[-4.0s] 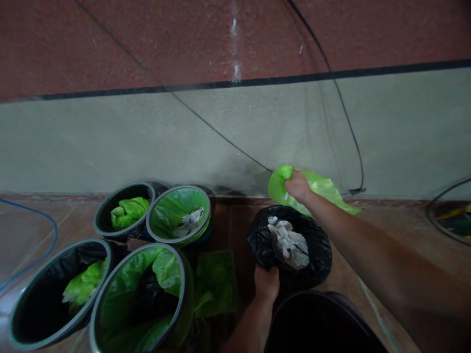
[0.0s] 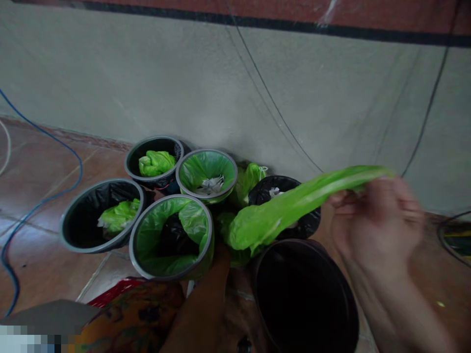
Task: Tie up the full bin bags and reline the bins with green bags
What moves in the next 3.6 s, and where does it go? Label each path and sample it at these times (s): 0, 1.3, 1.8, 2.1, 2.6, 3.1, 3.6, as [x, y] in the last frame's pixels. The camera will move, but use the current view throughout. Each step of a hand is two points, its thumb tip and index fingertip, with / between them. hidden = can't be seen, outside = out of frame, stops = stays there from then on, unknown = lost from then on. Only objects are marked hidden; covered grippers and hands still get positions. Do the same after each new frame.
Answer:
empty green bin liner: [283, 211] hidden hidden hidden outside hidden outside

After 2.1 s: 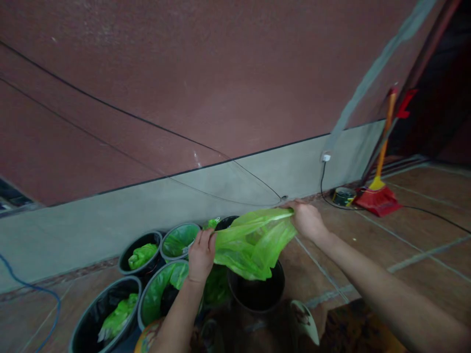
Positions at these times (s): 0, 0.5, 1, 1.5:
empty green bin liner: [254, 241] [258, 250] [255, 285] [251, 282]
left hand: [214, 236]/[215, 232] [206, 262]/[208, 259] [224, 247]/[231, 241] [206, 262]/[212, 253]
right hand: [295, 215]/[284, 211] [319, 237]/[312, 231] [249, 264]/[244, 238] [283, 234]/[279, 236]

